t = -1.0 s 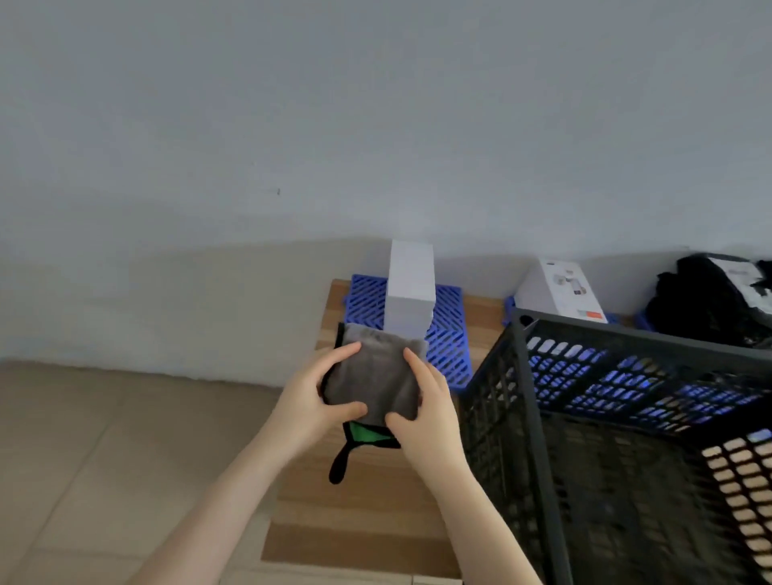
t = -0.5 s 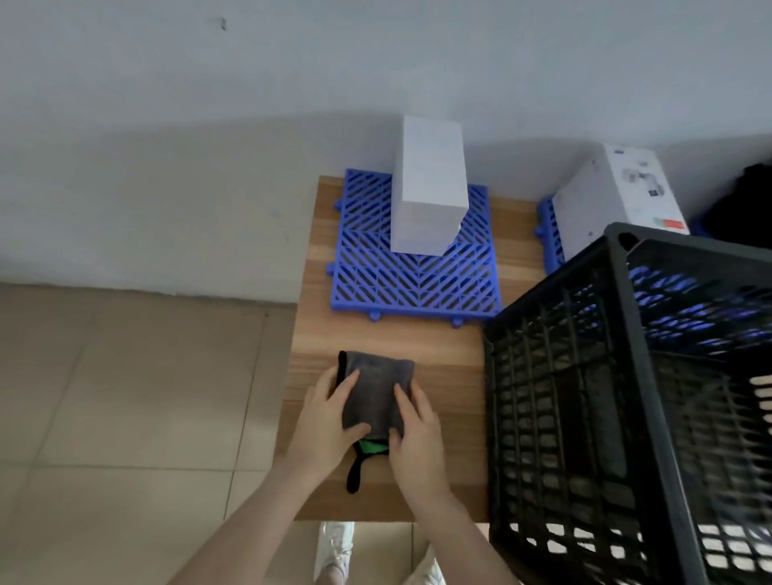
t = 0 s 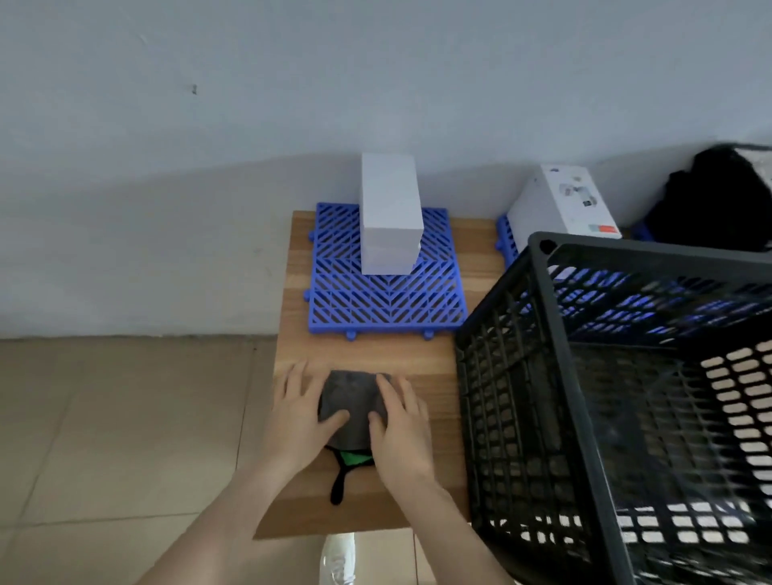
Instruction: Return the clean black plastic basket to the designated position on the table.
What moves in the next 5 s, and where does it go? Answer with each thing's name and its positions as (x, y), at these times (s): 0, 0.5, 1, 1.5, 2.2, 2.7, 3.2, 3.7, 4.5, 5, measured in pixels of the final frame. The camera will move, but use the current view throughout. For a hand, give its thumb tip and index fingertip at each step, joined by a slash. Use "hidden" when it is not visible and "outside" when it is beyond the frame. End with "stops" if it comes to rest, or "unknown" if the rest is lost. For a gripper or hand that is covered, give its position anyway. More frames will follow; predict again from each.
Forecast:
black plastic basket: (627, 416) (627, 416) (627, 416) (627, 416) (629, 392) (649, 405) (725, 481) outside outside outside
left hand: (344, 411)/(326, 362) (390, 403)/(395, 358) (771, 395)/outside outside/(757, 270) outside outside outside outside outside outside
right hand: (372, 408)/(377, 371) (486, 487)/(461, 409) outside outside (741, 280)/(712, 246) (762, 290)/(736, 264) outside outside outside outside

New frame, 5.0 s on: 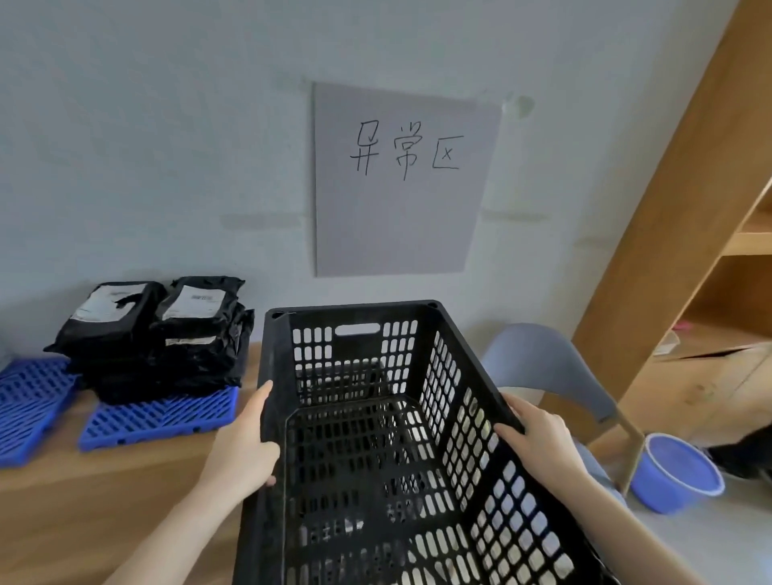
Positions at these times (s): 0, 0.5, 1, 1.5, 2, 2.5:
black plastic basket: (386, 464) (361, 393) (351, 388) stops
left hand: (269, 448)/(269, 376) (282, 375)/(280, 336) (290, 371)/(290, 337) (289, 372)/(290, 340) (290, 369)/(291, 341) (297, 363)/(284, 340)
right hand: (499, 425)/(490, 397) (428, 352)/(430, 335) (414, 355)/(418, 340) (412, 358)/(417, 344) (413, 357)/(417, 342) (408, 362)/(413, 341)

